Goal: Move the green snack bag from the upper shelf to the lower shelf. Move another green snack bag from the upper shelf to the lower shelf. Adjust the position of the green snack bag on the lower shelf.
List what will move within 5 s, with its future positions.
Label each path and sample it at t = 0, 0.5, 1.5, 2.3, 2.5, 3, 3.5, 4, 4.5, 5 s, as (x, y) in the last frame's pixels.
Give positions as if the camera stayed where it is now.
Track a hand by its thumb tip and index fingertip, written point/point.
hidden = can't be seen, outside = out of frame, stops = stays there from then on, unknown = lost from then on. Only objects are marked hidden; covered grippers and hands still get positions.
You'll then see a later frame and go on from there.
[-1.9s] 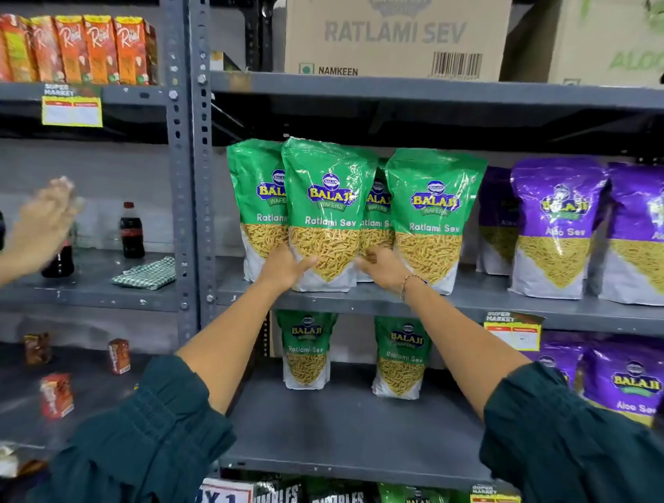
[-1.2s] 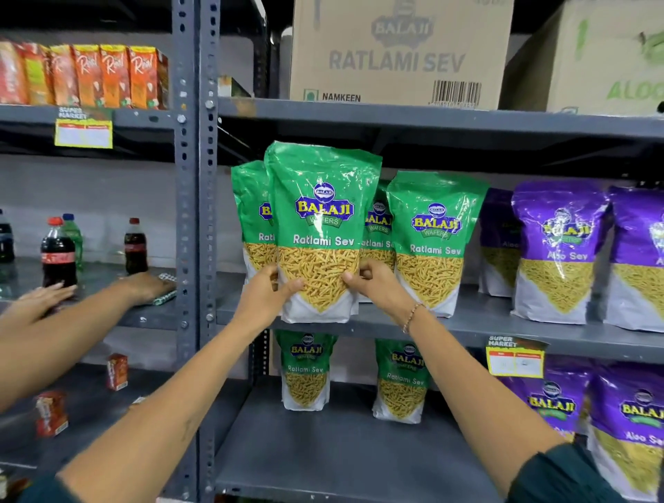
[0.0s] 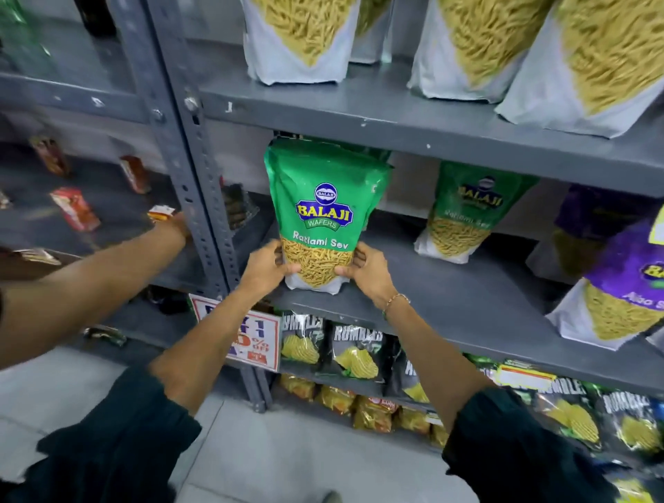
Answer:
green Balaji Ratlami Sev bag: (323, 220) (308, 214) stops
green Balaji Ratlami Sev bag: (597, 52) (597, 52) (597, 52) outside outside (450, 256) (406, 234) (409, 217) (409, 245) (409, 245)
green Balaji Ratlami Sev bag: (477, 36) (477, 36) (477, 36) (477, 36) (477, 36) (477, 36) (477, 36) (477, 36) (477, 36) outside
left hand: (300, 270)/(289, 250) (290, 260)/(275, 244) (569, 56)/(537, 55) (628, 66)/(560, 49) (579, 173)/(536, 129) (402, 329)/(380, 292) (381, 285)/(365, 265) (382, 264)/(365, 261) (458, 45)/(452, 35) (479, 41)/(438, 35)
right hand: (335, 275)/(342, 252) (325, 263)/(329, 239) outside outside outside (456, 345)/(481, 315) (422, 290)/(439, 265) (428, 274)/(443, 244) (590, 79)/(590, 79) (516, 57)/(515, 52)

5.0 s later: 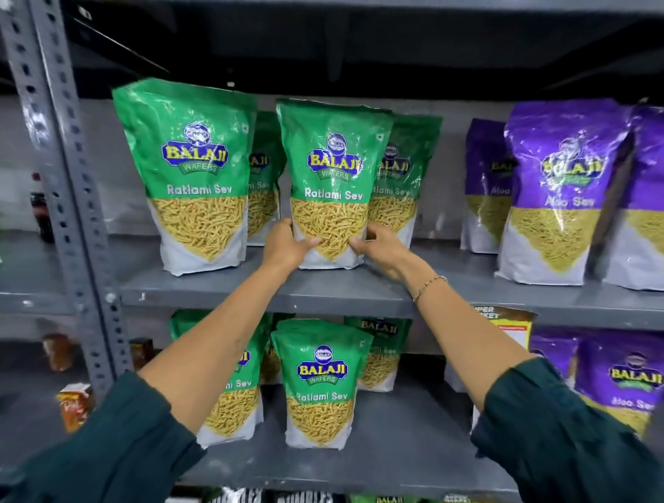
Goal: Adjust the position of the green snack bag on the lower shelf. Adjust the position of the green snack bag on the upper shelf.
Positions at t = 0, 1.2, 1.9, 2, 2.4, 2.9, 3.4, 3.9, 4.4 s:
green Balaji Ratlami Sev bag: (321, 383) (321, 383) (321, 383) (321, 383) (321, 383) (321, 383) (321, 383) (331, 373) (382, 371)
green Balaji Ratlami Sev bag: (332, 185) (403, 191) stops
green Balaji Ratlami Sev bag: (195, 177) (195, 177) (208, 176) (212, 171) (231, 179) (232, 256) stops
left hand: (322, 236)/(300, 232) (337, 229)/(313, 200) (187, 234)/(171, 233) (189, 230)/(179, 227) (206, 238)/(202, 226) (182, 250)/(189, 249) (294, 432)/(278, 420) (308, 437)/(302, 419) (361, 431)/(353, 412)
right hand: (347, 242)/(350, 237) (425, 232)/(431, 221) (230, 242)/(237, 237) (231, 238)/(242, 231) (242, 243)/(261, 237) (266, 260)/(267, 254) (345, 448)/(371, 418) (345, 437)/(357, 411) (397, 439)/(407, 412)

